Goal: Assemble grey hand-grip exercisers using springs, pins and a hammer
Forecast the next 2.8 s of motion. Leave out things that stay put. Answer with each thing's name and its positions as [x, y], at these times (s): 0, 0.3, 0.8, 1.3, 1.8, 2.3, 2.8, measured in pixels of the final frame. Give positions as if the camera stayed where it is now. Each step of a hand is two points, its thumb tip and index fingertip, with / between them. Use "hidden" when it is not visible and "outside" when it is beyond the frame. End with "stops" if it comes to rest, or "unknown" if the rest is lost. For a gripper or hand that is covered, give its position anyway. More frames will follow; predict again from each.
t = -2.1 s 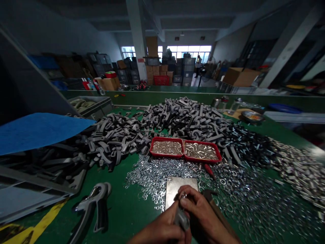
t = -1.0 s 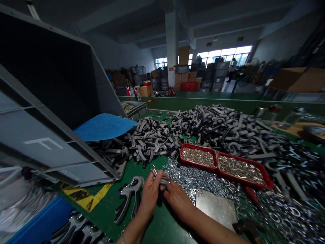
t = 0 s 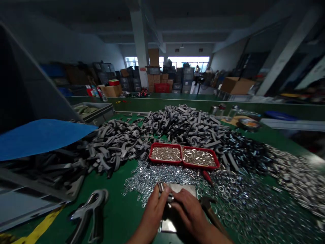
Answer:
grey and black straight grip handle: [168, 203] [177, 199] [190, 205] [181, 194] [176, 206] [181, 212] [173, 213]
steel coil spring: [161, 188] [169, 185] [183, 192] [171, 183] [171, 186] [176, 201] [166, 200]
left hand: [168, 188]/[171, 190] [175, 184]/[177, 189] [192, 193]/[190, 197] [177, 181]/[181, 186] [177, 185]/[178, 192] [181, 201]/[181, 205] [172, 200]/[173, 203]
right hand: [174, 207]/[168, 194] [210, 199]/[204, 190] [247, 167]/[249, 165] [194, 192]/[193, 185] [189, 210]/[183, 204] [183, 200]/[182, 239] [176, 207]/[173, 224]

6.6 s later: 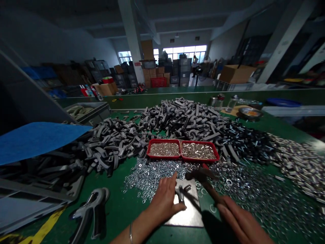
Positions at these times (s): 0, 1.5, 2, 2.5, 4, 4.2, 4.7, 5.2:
grey and black straight grip handle: [180, 194] hidden hidden hidden [189, 236] [191, 228] [185, 217] [179, 209]
grey hooked grip handle: hidden hidden [170, 129] [134, 174] [178, 227] [182, 220] [179, 191] [179, 191]
steel coil spring: hidden hidden hidden hidden [194, 215] [192, 211] [189, 201] [187, 193]
left hand: [184, 205]/[179, 174] [172, 132]/[171, 131] [174, 128]/[175, 128] [150, 172]/[151, 171] [184, 241]/[176, 219] [187, 237]/[180, 213] [190, 158]/[190, 158] [191, 152]/[189, 149]

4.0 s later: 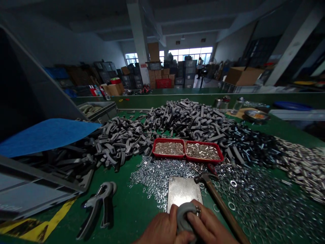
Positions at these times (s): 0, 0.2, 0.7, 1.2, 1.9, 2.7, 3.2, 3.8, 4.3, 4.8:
claw hammer with wooden handle: [217, 199] [217, 199] [217, 199] [217, 199] [216, 195] [213, 190] [208, 191] [218, 201] [222, 205] [222, 205]
red-handled screwdriver: [213, 171] [213, 171] [213, 171] [213, 171] [213, 171] [213, 171] [213, 171] [213, 171] [219, 165] [196, 172]
grey and black straight grip handle: [192, 232] [194, 224] [188, 215] [182, 206] [182, 206] [181, 209] [188, 205] [179, 205] [180, 195] [180, 196]
grey hooked grip handle: [185, 214] [188, 210] [185, 184] [185, 184] [185, 184] [184, 188] [183, 190] [189, 203] [190, 198] [190, 198]
steel coil spring: [198, 211] [196, 207] [193, 198] [190, 191] [190, 191] [189, 192] hidden hidden [185, 182] [182, 182]
left hand: [188, 234]/[180, 214] [190, 231]/[184, 208] [194, 157]/[194, 158] [195, 152]/[193, 149] [183, 170]/[184, 175] [184, 189]/[183, 192] [183, 208]/[186, 190] [184, 193]/[179, 178] [182, 199]/[184, 184] [181, 197]/[181, 189]
right hand: [190, 213]/[185, 216] [190, 214]/[185, 207] [205, 150]/[203, 152] [203, 147]/[200, 148] [196, 183]/[196, 189] [217, 199]/[222, 202] [213, 203]/[212, 207] [224, 195]/[222, 201] [217, 170]/[218, 170] [189, 173]/[191, 176]

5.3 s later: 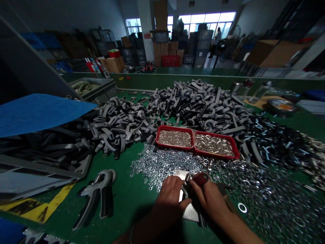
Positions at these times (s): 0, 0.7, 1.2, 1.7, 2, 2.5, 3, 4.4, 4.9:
claw hammer with wooden handle: [229, 202] [229, 202] [229, 202] [229, 202] [229, 202] hidden hidden hidden [211, 197]
red-handled screwdriver: [200, 179] [211, 177] [222, 156] hidden hidden hidden [225, 171] stops
grey and black straight grip handle: [184, 193] [185, 192] [187, 190] [184, 199] [184, 199] [184, 199] [184, 204] [183, 200] [183, 200]
grey hooked grip handle: [199, 211] [198, 204] [199, 201] [197, 196] [197, 196] [197, 196] [198, 203] [198, 200] [198, 200]
left hand: [187, 197]/[186, 186] [188, 199]/[187, 187] [191, 202]/[186, 188] [174, 136]/[173, 133] [170, 134]/[169, 133] [176, 155]/[178, 153] [191, 188]/[188, 188] [174, 137]/[172, 133] [177, 148]/[179, 149]
right hand: [191, 179]/[192, 179] [203, 179]/[201, 179] [218, 159]/[210, 170] [198, 146]/[198, 149] [183, 141]/[187, 140] [183, 138]/[186, 136] [198, 186]/[197, 190] unknown

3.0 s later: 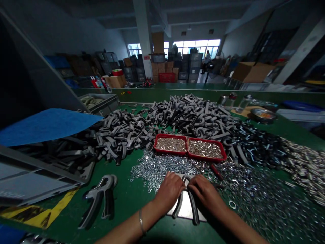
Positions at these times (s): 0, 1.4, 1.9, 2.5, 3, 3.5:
claw hammer with wooden handle: hidden hidden [204, 196] [216, 195] [217, 196] [216, 173]
left hand: [186, 187]/[183, 188] [170, 143]/[168, 140] [173, 153]/[174, 153] [185, 172]/[185, 176] [186, 178]/[186, 181] [179, 181]/[182, 178]

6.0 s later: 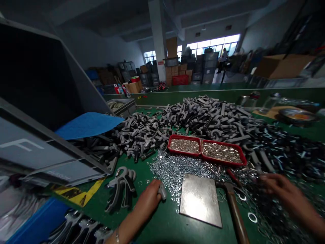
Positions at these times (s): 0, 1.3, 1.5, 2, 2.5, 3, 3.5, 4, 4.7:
grey and black straight grip handle: [162, 192] [177, 199] [178, 200] [180, 208] [181, 197] [191, 199] [193, 204] [195, 197] [199, 200]
steel coil spring: hidden [192, 202] [193, 207] [196, 207] [206, 196] [205, 196] [191, 185] stops
left hand: [159, 194]/[163, 188] [190, 200]/[190, 199] [190, 201]/[189, 200] [194, 208]/[192, 207] [185, 204]/[188, 191] [196, 208]/[195, 193] [199, 193]/[200, 202] [198, 184]/[199, 192] [200, 187]/[201, 188]
right hand: [249, 179]/[247, 182] [197, 200]/[197, 202] [197, 203]/[196, 210] [199, 202]/[201, 207] [205, 193]/[207, 194] [200, 193]/[200, 195] [247, 219]/[244, 220] [252, 204]/[248, 204] [204, 201]/[205, 199]

